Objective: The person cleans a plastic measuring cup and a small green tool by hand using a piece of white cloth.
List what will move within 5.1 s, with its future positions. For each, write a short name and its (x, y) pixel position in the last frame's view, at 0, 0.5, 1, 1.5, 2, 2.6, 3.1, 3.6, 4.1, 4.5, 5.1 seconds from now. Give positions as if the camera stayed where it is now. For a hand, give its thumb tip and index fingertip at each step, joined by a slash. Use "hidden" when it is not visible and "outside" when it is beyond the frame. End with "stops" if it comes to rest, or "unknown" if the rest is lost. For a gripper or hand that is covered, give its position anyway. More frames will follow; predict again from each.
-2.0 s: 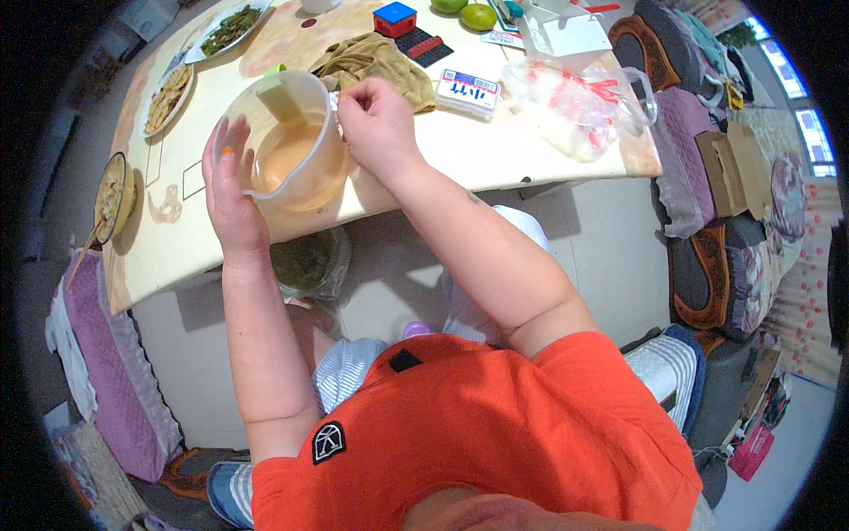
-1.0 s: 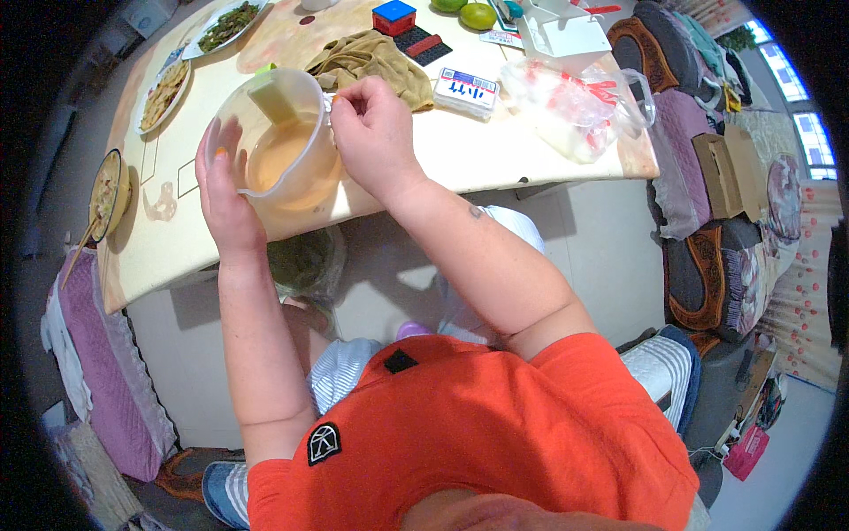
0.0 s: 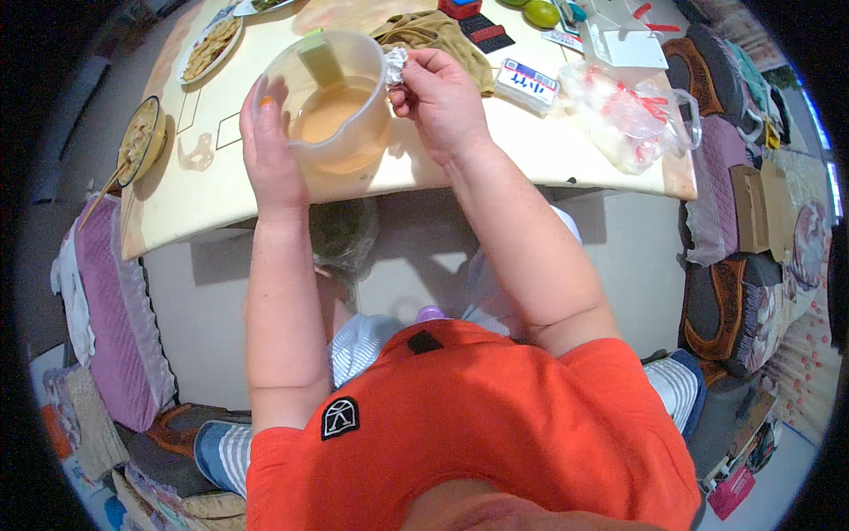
translucent plastic measuring cup with green handle: (326, 101) (322, 99) (315, 92) (311, 91) (311, 89) (312, 86) (312, 85) (319, 73) (317, 86) stops
small crumpled white cloth: (395, 64) (389, 70) (370, 60) (358, 67) (356, 77) (344, 98) (343, 101) (329, 101) (352, 78) (372, 60) (394, 37)
left hand: (261, 100)/(261, 78) (334, 148)/(292, 119) (338, 127)/(294, 128) (337, 128)/(290, 132) (341, 127)/(291, 130) (338, 124)/(293, 127) (340, 119)/(298, 111) (326, 112)/(310, 105) (331, 107)/(280, 87) (291, 110)/(249, 75) (315, 119)/(245, 75)
right hand: (403, 59)/(396, 58) (391, 74)/(394, 69) (374, 61)/(376, 56) (363, 70)/(365, 63) (366, 71)/(363, 63) (357, 87)/(356, 76) (352, 92)/(349, 83) (337, 107)/(341, 96) (360, 77)/(362, 69) (380, 67)/(377, 54) (406, 21)/(392, 18)

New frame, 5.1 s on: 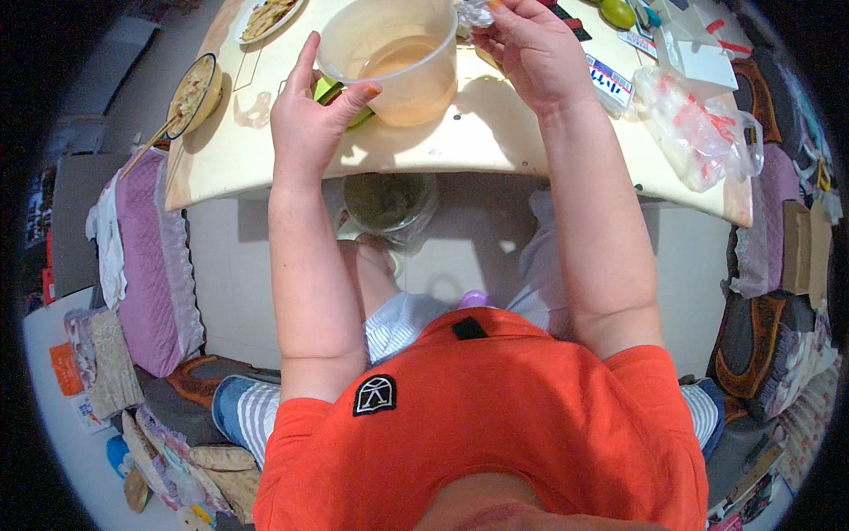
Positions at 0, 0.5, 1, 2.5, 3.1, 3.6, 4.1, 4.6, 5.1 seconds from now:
small crumpled white cloth: (474, 15) (450, 21) (455, 9) (502, 14) (443, 58) (431, 62) (412, 102) (436, 87) (440, 88)
right hand: (488, 0)/outside (459, 24)/(455, 18) (467, 12)/(460, 12) (518, 9)/(502, 15) (442, 65)/(441, 54) (437, 71)/(436, 51) (415, 105)/(423, 100) (430, 93)/(438, 90) (434, 98)/(443, 96)

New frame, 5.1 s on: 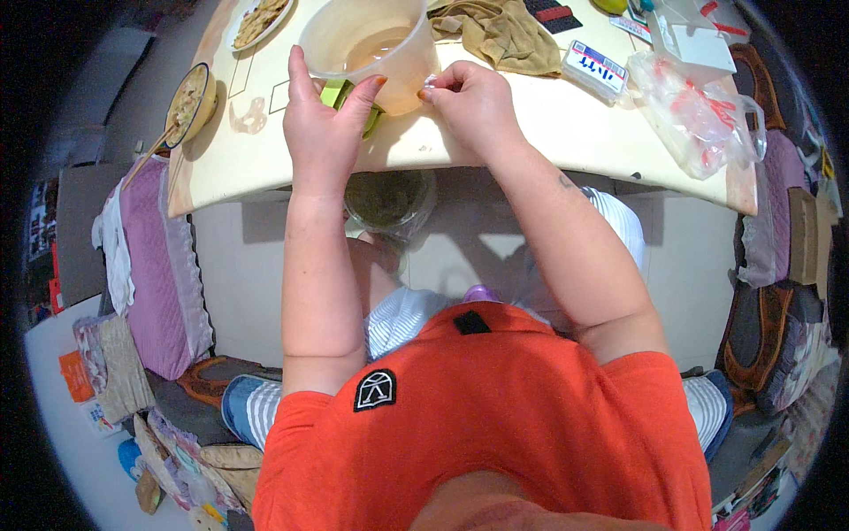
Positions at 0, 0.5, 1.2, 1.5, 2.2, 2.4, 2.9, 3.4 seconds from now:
small crumpled white cloth: (430, 84) (438, 48) (467, 15) (475, 17) (441, 49) (435, 29) (434, 27) (434, 36)
right hand: (424, 94)/(434, 92) (443, 52)/(441, 47) (480, 17)/(467, 1) (473, 22)/outside (431, 58)/(439, 50) (433, 43)/(435, 37) (431, 40)/(430, 24) (436, 50)/(434, 38)

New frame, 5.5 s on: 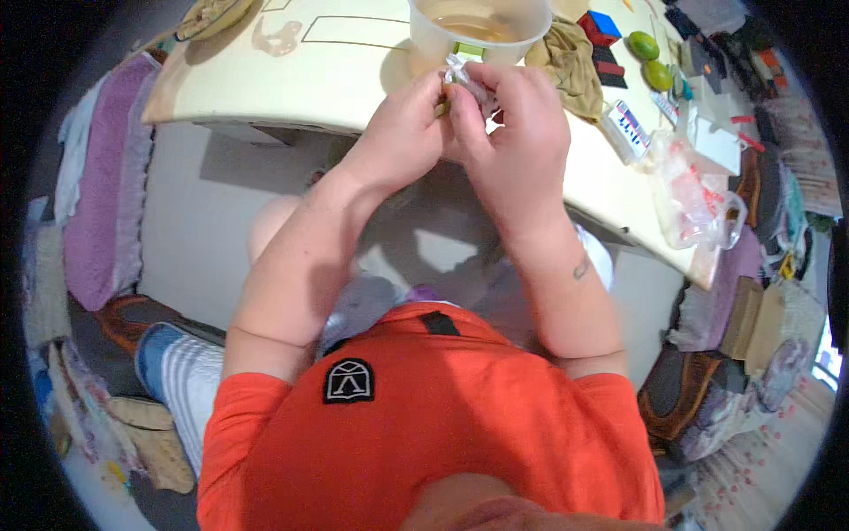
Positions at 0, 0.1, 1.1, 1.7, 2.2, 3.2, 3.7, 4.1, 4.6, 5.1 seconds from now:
small crumpled white cloth: (462, 76) (464, 74) (470, 52) (474, 47) (469, 48) (504, 55) (480, 68) (474, 48) stops
left hand: (469, 104)/(469, 89) (469, 102)/(469, 92) (481, 101)/(477, 88) (484, 100)/(472, 90) (488, 99)/(476, 90) (489, 102)/(474, 93) (484, 102)/(479, 87) (491, 101)/(484, 94) (488, 97)/(475, 95) (481, 97)/(475, 92)
right hand: (466, 88)/(473, 76) (468, 88)/(477, 77) (485, 66)/(493, 62) (487, 62)/(494, 60) (480, 63)/(489, 58) (511, 60)/(514, 56) (497, 88)/(508, 76) (481, 60)/(494, 58) (489, 55)/(499, 53) (489, 55)/(501, 55)

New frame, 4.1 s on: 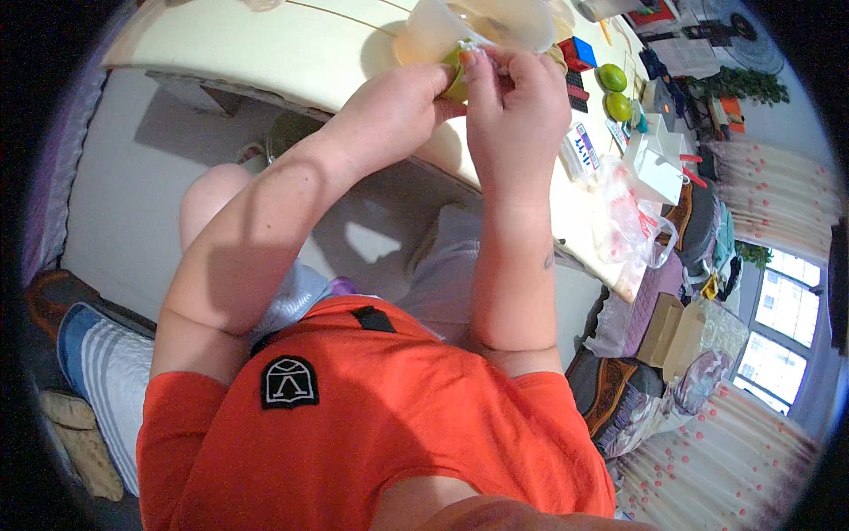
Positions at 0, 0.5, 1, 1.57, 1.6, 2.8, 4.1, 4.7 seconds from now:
translucent plastic measuring cup with green handle: (476, 24) (475, 23) (475, 23) (476, 29) (476, 30) (449, 26) (434, 32) (438, 35)
small crumpled white cloth: (468, 48) (477, 47) (473, 49) (514, 66) (516, 66) hidden (453, 56) (463, 63)
left hand: (461, 102)/(453, 93) (458, 98)/(443, 92) (450, 96)/(444, 90) (454, 105)/(448, 91) (451, 107)/(450, 90) (442, 57)/(460, 37) (425, 68)/(423, 53) (432, 93)/(429, 75)
right hand: (471, 61)/(484, 62) (481, 58)/(490, 59) (480, 59)/(491, 61) (519, 67)/(524, 70) (524, 69)/(528, 71) (470, 48)/(481, 48) (463, 73)/(470, 66) (476, 72)/(481, 61)

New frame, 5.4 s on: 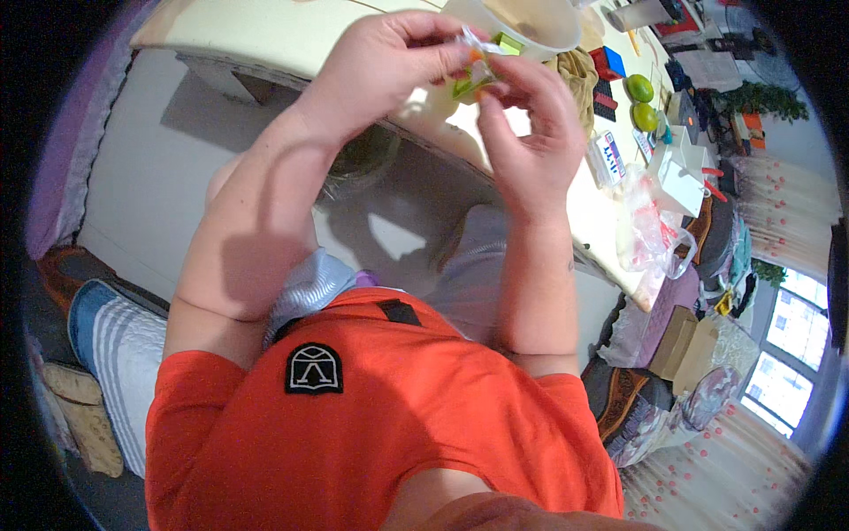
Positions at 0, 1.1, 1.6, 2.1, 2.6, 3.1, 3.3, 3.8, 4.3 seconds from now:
small crumpled white cloth: (478, 46) (491, 52) (488, 57) (482, 60) (476, 62) (471, 65) (477, 55) (474, 64) (469, 71)
left hand: (471, 54)/(482, 46) (488, 54)/(481, 52) (477, 51)/(472, 50) (482, 33)/(470, 33) (482, 48)/(476, 47) (462, 55)/(456, 54) (467, 45)/(457, 44) (468, 59)/(465, 61) (457, 64)/(452, 66)
right hand: (492, 91)/(503, 72) (487, 81)/(484, 68) stops

